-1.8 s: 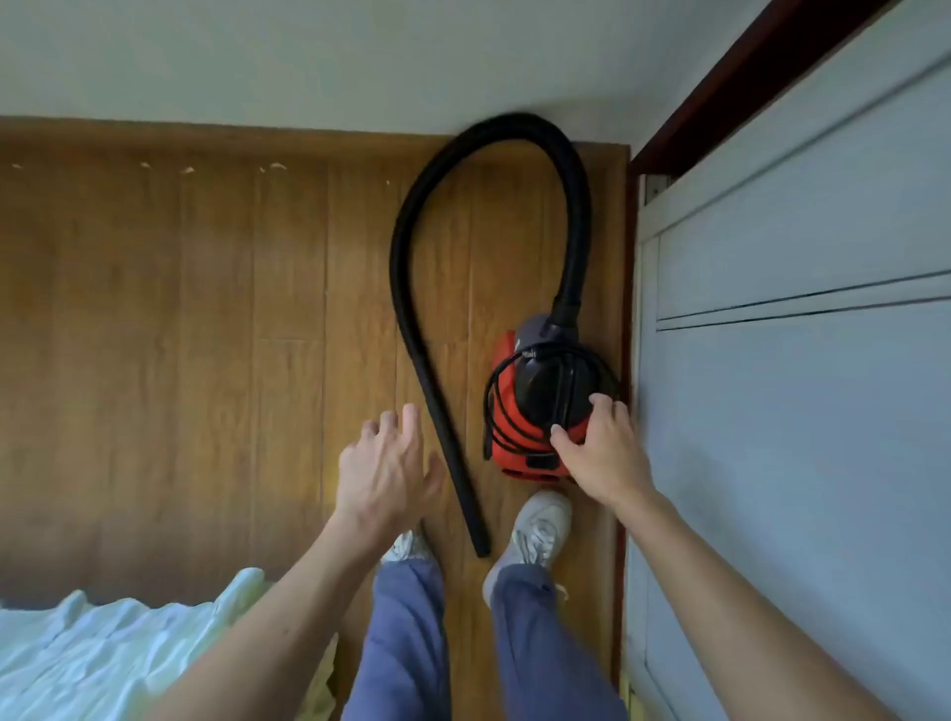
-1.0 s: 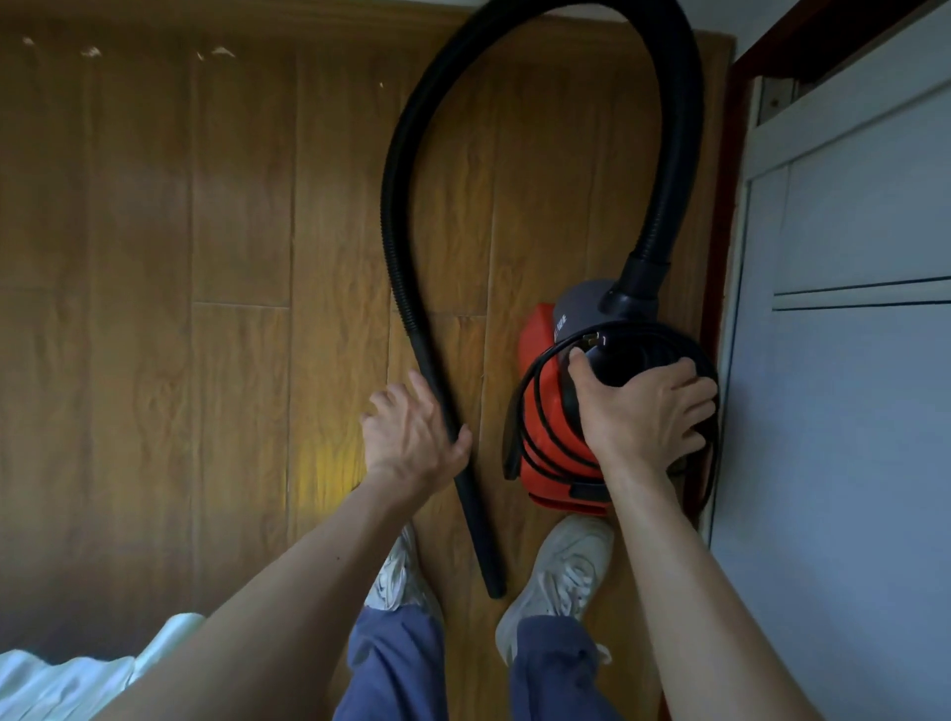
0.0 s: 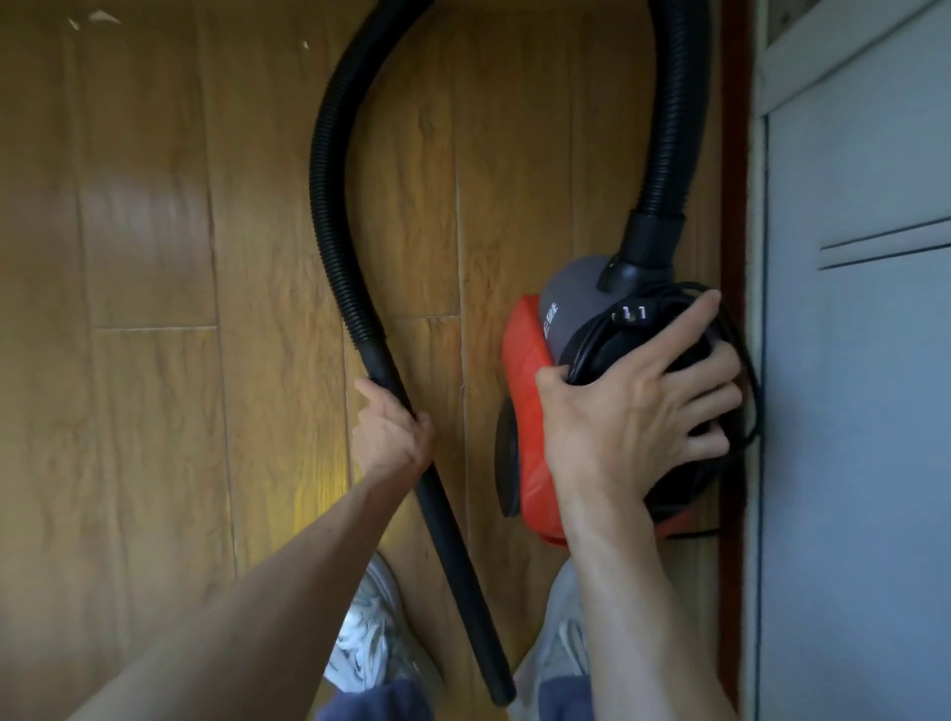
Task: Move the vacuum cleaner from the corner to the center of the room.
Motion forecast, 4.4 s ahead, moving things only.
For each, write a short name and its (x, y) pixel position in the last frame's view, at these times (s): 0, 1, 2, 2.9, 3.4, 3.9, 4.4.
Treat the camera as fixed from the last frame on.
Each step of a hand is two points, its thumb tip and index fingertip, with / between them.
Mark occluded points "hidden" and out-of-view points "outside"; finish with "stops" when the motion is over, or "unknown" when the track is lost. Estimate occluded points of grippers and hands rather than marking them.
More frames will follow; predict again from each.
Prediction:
red and black vacuum cleaner: (609, 404) (620, 418) (529, 520) hidden hidden hidden hidden
black vacuum hose with tube: (367, 334) (359, 419) hidden hidden hidden hidden hidden
black power plug with cord: (633, 315) (697, 344) (586, 484) hidden hidden hidden hidden
left hand: (418, 410)/(376, 394) (442, 470)/(397, 460) outside unknown
right hand: (554, 369)/(710, 302) (624, 380)/(700, 330) (504, 552)/(534, 434) unknown

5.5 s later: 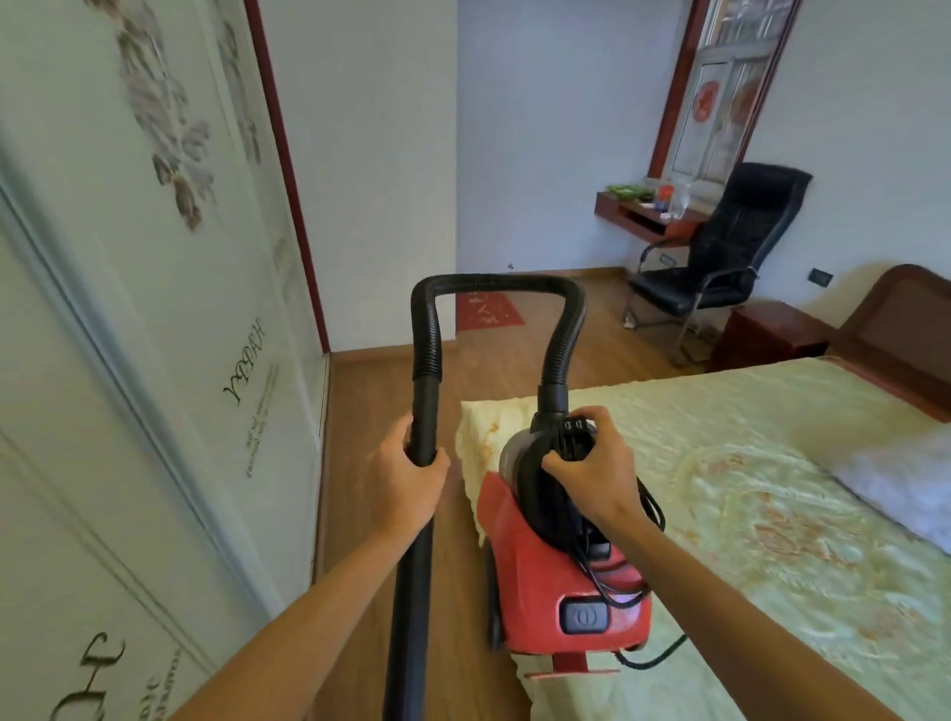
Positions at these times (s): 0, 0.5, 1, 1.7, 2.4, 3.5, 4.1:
red and black vacuum cleaner: (559, 543) (500, 415) (446, 356) (422, 299) (429, 256) (466, 229) (500, 218)
black vacuum hose with tube: (428, 369) (380, 308) (361, 277) (357, 240) (375, 203) (443, 187) (477, 180)
black power plug with cord: (576, 431) (496, 343) (446, 303) (424, 259) (432, 227) (479, 207) (511, 200)
left hand: (449, 447)/(424, 413) (407, 361)/(387, 343) (380, 317)/(364, 301) (372, 271)/(360, 258) (387, 227)/(374, 217) (444, 207)/(440, 198) (478, 199)/(474, 191)
right hand: (548, 456)/(567, 422) (481, 367)/(489, 337) (435, 319)/(442, 299) (414, 271)/(420, 256) (424, 236)/(429, 224) (470, 212)/(478, 204) (503, 206)/(511, 197)

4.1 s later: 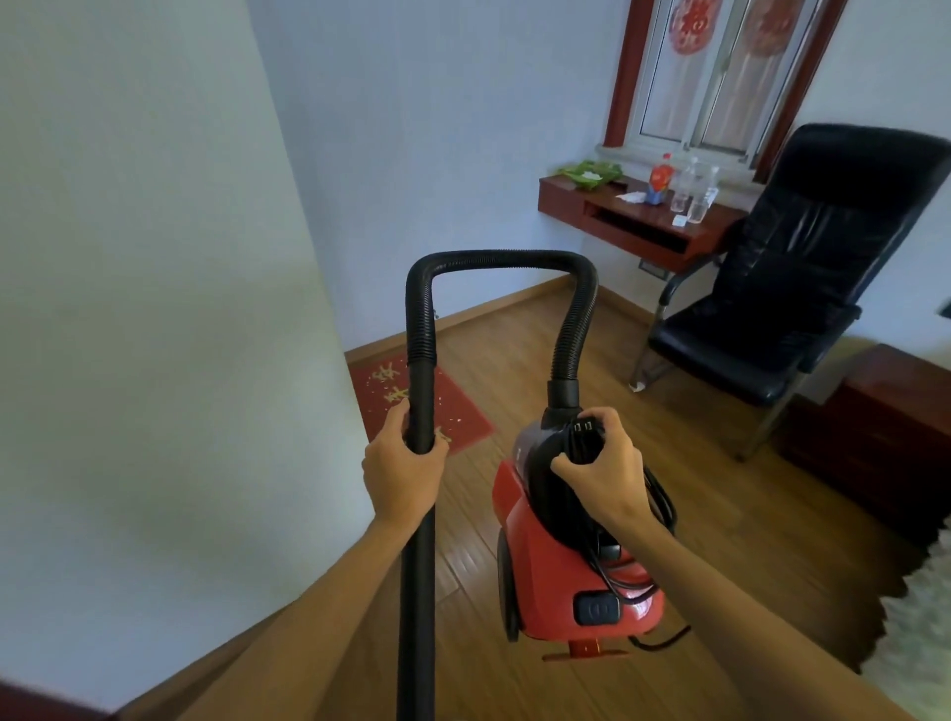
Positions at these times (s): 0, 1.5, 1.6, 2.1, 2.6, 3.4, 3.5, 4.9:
red and black vacuum cleaner: (572, 532) (588, 335) (591, 332) (578, 325) (574, 327) (575, 373) (574, 381) (565, 416)
black vacuum hose with tube: (422, 354) (498, 248) (497, 248) (496, 256) (500, 275) (512, 349) (511, 356) (498, 416)
black power plug with cord: (584, 433) (590, 278) (589, 277) (580, 271) (574, 278) (572, 334) (569, 342) (561, 384)
left hand: (447, 432)/(421, 400) (519, 272)/(506, 260) (518, 271)/(505, 259) (515, 275)/(503, 265) (519, 288)/(506, 283) (533, 363)/(521, 360) (531, 370)/(520, 366) (515, 428)/(504, 426)
right hand: (559, 459)/(578, 420) (581, 287)/(586, 269) (581, 286)/(585, 269) (573, 279)/(576, 265) (567, 285)/(568, 272) (567, 341)/(566, 328) (565, 350)/(564, 338) (555, 392)/(556, 381)

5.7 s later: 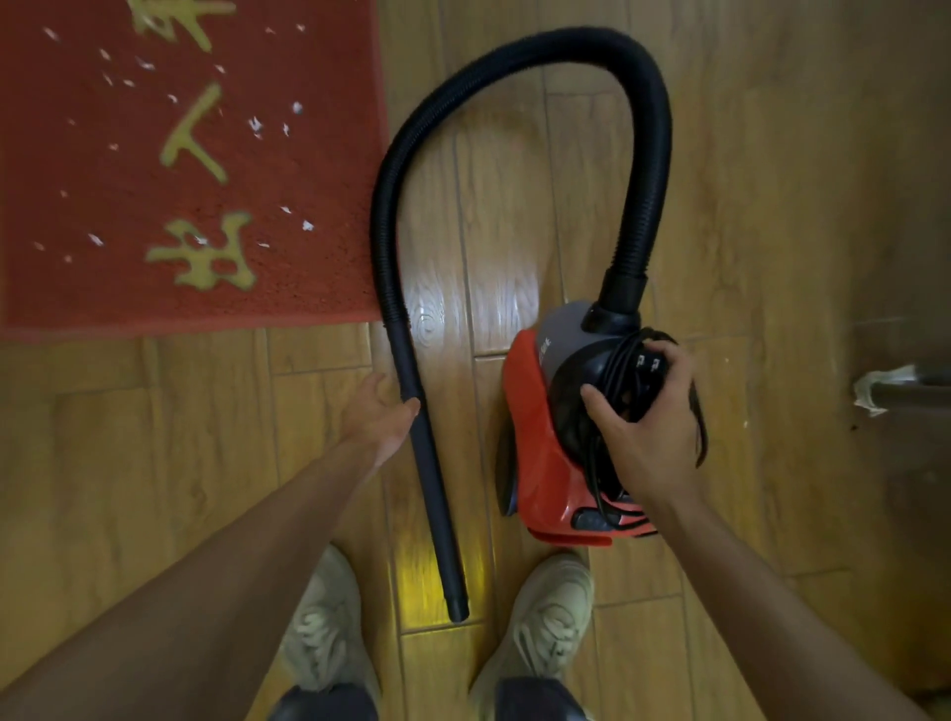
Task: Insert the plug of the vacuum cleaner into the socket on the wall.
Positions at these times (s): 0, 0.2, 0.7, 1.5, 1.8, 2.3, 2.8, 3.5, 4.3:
red and black vacuum cleaner: (587, 424) (606, 434) stops
black power plug with cord: (648, 367) (651, 344) stops
left hand: (417, 399)/(380, 371) (408, 443)/(384, 387) (406, 602)/(392, 466) unknown
right hand: (586, 388)/(646, 341) (585, 439)/(666, 349) (684, 644)/(720, 487) unknown

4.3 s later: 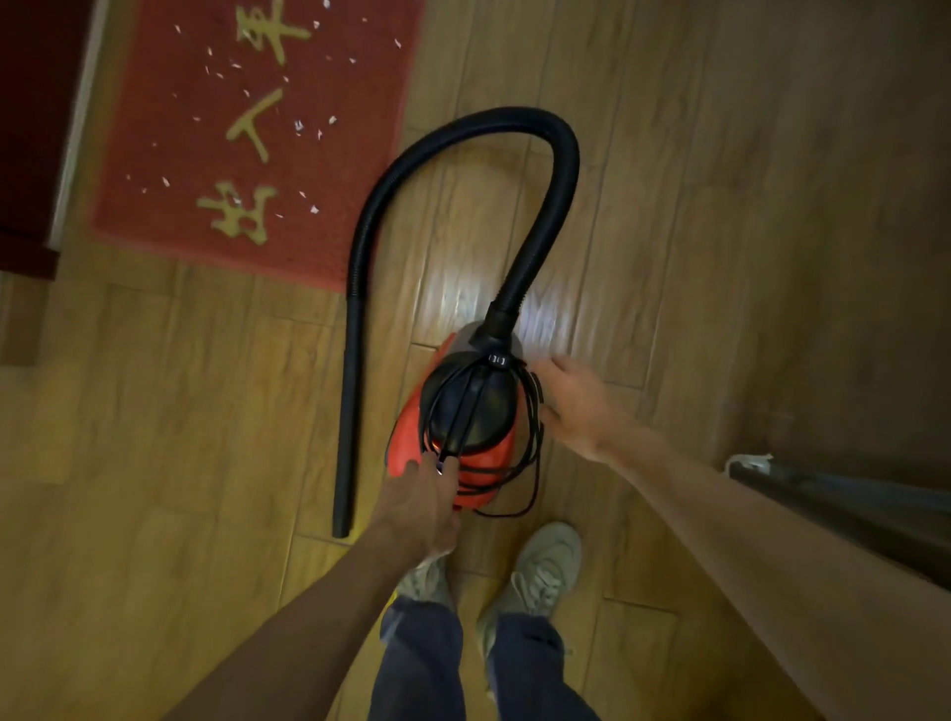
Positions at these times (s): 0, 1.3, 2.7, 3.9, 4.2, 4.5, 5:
black power plug with cord: (499, 361) (567, 390) (363, 432) hidden hidden hidden hidden
left hand: (454, 505)/(449, 457) (457, 500)/(455, 455) (353, 572)/(363, 582) unknown
right hand: (538, 402)/(526, 372) (559, 409)/(550, 385) (297, 449)/(334, 502) unknown

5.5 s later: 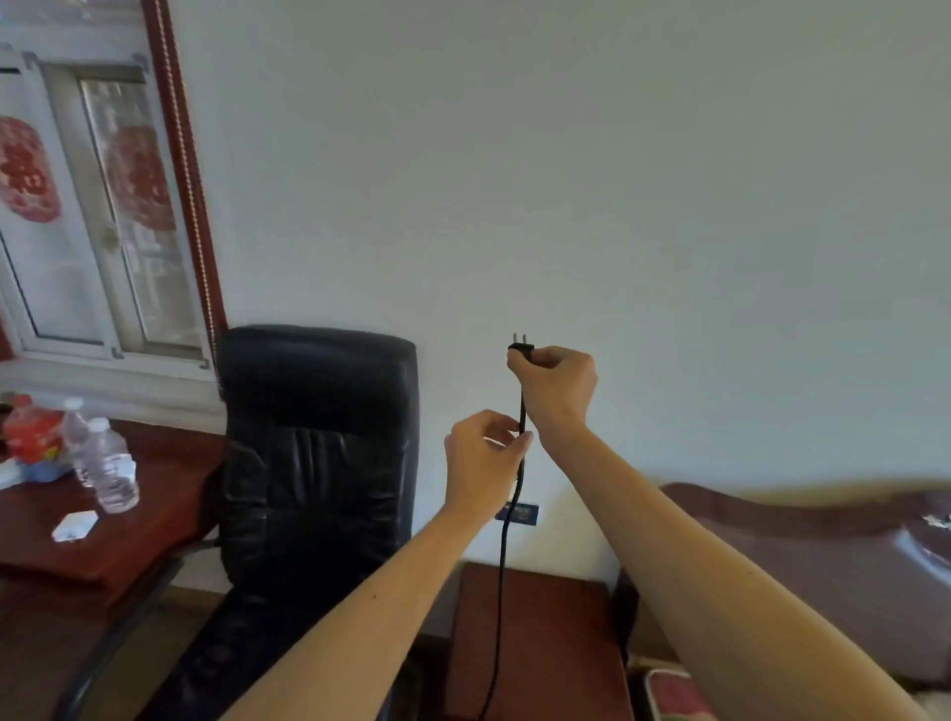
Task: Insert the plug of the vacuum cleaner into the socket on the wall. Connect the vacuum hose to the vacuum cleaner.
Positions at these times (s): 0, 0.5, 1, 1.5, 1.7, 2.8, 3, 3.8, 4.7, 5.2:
black power plug with cord: (520, 351) (543, 397) (540, 444) (539, 478) (532, 496) (524, 510) stops
left hand: (533, 431)/(525, 435) (534, 461)/(527, 463) (537, 498)/(533, 500) (537, 520)/(536, 520) (532, 533)/(532, 534) (525, 544)/(525, 544) (524, 544)/(525, 542) (522, 543)/(520, 542) (474, 581)/(466, 560) (368, 637)/(359, 605)
right hand: (515, 357)/(520, 378) (536, 398)/(544, 423) (535, 448)/(539, 464) (536, 484)/(541, 494) (528, 503)/(532, 511) (522, 518)/(526, 524) (522, 517)/(527, 524) (523, 513)/(528, 519) (518, 584)/(515, 566) (479, 632)/(473, 601)

